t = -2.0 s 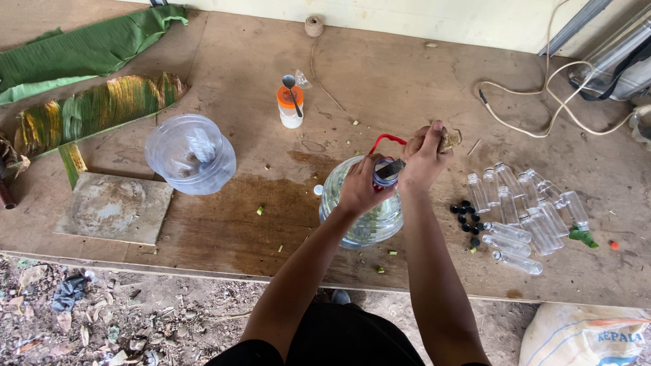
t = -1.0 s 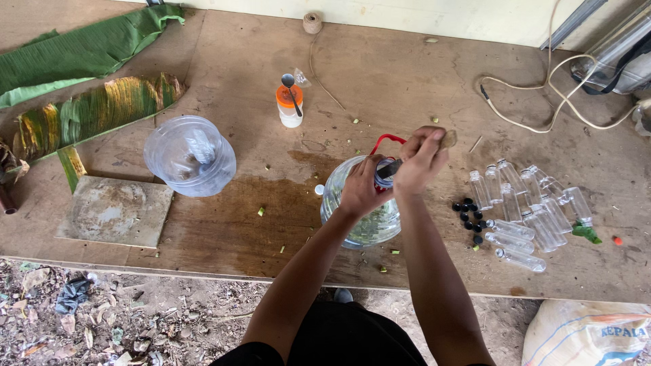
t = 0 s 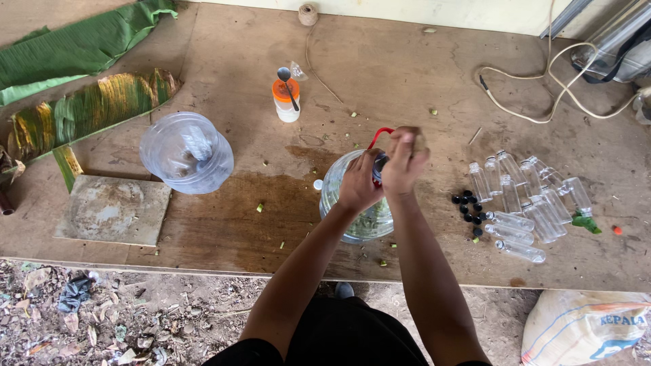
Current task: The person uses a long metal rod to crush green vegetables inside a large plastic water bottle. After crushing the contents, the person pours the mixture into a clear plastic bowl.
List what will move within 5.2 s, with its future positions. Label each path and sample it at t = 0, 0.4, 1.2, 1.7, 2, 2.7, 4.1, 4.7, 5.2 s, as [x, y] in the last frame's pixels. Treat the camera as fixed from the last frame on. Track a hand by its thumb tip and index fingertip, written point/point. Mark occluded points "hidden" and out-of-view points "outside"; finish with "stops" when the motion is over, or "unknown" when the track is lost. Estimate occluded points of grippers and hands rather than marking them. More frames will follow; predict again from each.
right hand: [409, 132]/[392, 140] [409, 118]/[391, 134] [400, 126]/[388, 138] [401, 131]/[390, 130] [400, 122]/[385, 132] [411, 129]/[396, 136] [452, 116]/[424, 124] [396, 121]/[386, 135] [453, 110]/[428, 114]

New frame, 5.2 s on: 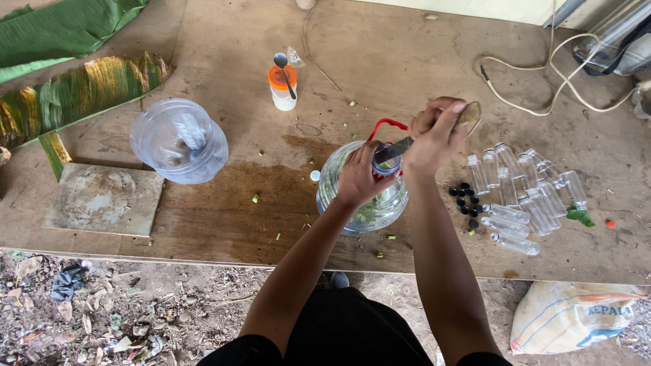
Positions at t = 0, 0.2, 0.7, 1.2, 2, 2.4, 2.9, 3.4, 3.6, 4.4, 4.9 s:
right hand: [460, 107]/[433, 110] [401, 129]/[387, 133] [406, 109]/[390, 126] [450, 118]/[426, 118] [451, 117]/[427, 123] [424, 96]/[406, 112] [415, 106]/[400, 120] [441, 113]/[417, 118] [399, 120]/[391, 126] [395, 121]/[385, 130] [454, 113]/[428, 113]

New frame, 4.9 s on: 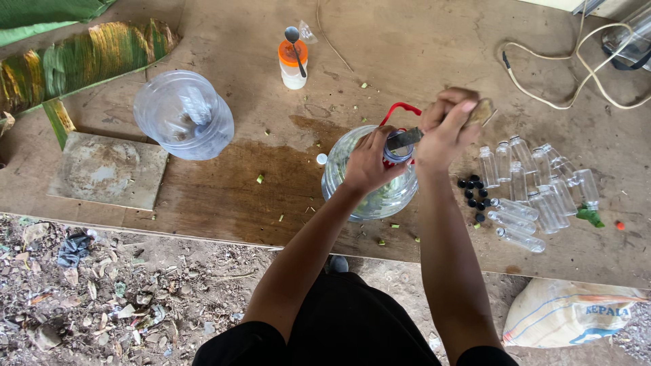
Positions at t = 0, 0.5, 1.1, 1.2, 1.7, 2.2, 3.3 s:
long flat metal rod: [406, 138] [399, 151] [405, 149] [410, 134] [408, 148] [409, 139] [396, 153]
large clear plastic bottle with red handle: [369, 174] [370, 176] [372, 180] [373, 181] [375, 183] [375, 185] [371, 188]
left hand: [406, 165]/[392, 128] [406, 167]/[389, 130] [402, 166]/[387, 132] [398, 161]/[389, 129] [402, 169]/[388, 134] [396, 166]/[383, 134] [400, 174]/[384, 139]
right hand: [470, 102]/[442, 100] [432, 104]/[408, 111] [422, 112]/[406, 110] [404, 120]/[394, 121] [471, 113]/[444, 109] [401, 122]/[391, 131] [446, 107]/[422, 114]

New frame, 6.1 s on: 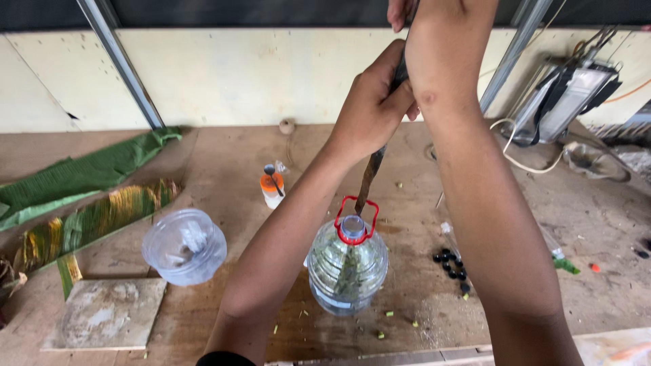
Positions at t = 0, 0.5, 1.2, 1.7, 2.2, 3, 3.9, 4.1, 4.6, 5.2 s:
long flat metal rod: [381, 142] [409, 64] [443, 197] [431, 229] [442, 236] [410, 197] [393, 146] [386, 144] [375, 146] [372, 150]
left hand: [420, 75]/[427, 63] [430, 64]/[454, 9] [460, 201]/[454, 185] [426, 266]/[435, 251] [438, 295]/[438, 283] [408, 255]/[408, 249] [385, 187]/[387, 184] [378, 182]/[381, 179] [368, 179]/[372, 176] [369, 184]/[371, 182]
right hand: outside/[400, 5] outside [441, 244]/[422, 217] [438, 333]/[432, 326] [449, 326]/[449, 311] [416, 260]/[416, 255] [395, 190]/[396, 187] [387, 185]/[390, 183] [377, 183]/[380, 181] [376, 187]/[377, 187]

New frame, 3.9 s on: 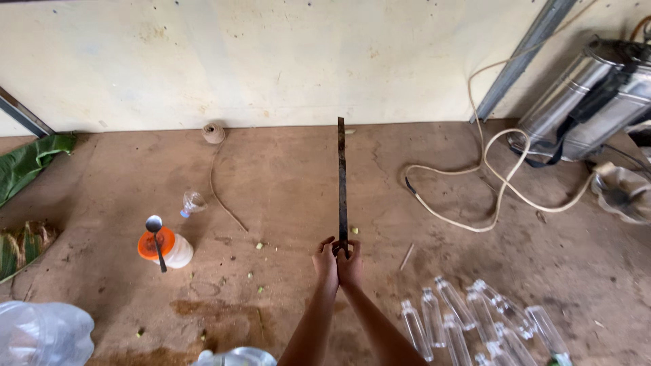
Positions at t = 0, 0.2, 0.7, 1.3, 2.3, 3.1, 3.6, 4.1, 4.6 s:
long flat metal rod: [343, 186] [336, 180] [330, 174] [329, 176] [338, 170] stops
large clear plastic bottle with red handle: [239, 359] [239, 359] [239, 359] [239, 359] [239, 359] [239, 359] [239, 359] outside outside
left hand: [328, 245]/[333, 238] [322, 232]/[329, 225] [318, 214]/[324, 209] [321, 218]/[325, 214] [324, 280]/[332, 272] outside outside outside outside
right hand: [342, 251]/[345, 244] [335, 237]/[340, 232] [329, 220]/[335, 216] [331, 220]/[334, 218] [342, 281]/[343, 270] outside outside outside outside

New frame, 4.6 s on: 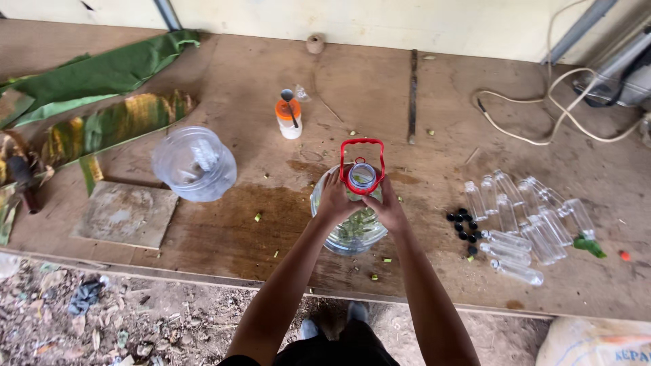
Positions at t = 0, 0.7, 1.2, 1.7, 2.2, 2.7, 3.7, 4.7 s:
large clear plastic bottle with red handle: [352, 208] [348, 205] [350, 205] [343, 197] [338, 190] [326, 198] [221, 229] [211, 241]
left hand: [368, 203]/[355, 167] [364, 193]/[354, 163] [363, 188]/[353, 158] [340, 168]/[334, 150] [333, 156]/[324, 133] [313, 154]/[309, 142] [184, 159]/[188, 155] [169, 160]/[182, 161]
right hand: [363, 197]/[372, 169] [383, 178]/[376, 168] [387, 197]/[378, 196] [377, 197]/[362, 204] [368, 197]/[354, 197] [359, 207]/[346, 204] [253, 247]/[243, 255] [238, 255]/[238, 278]

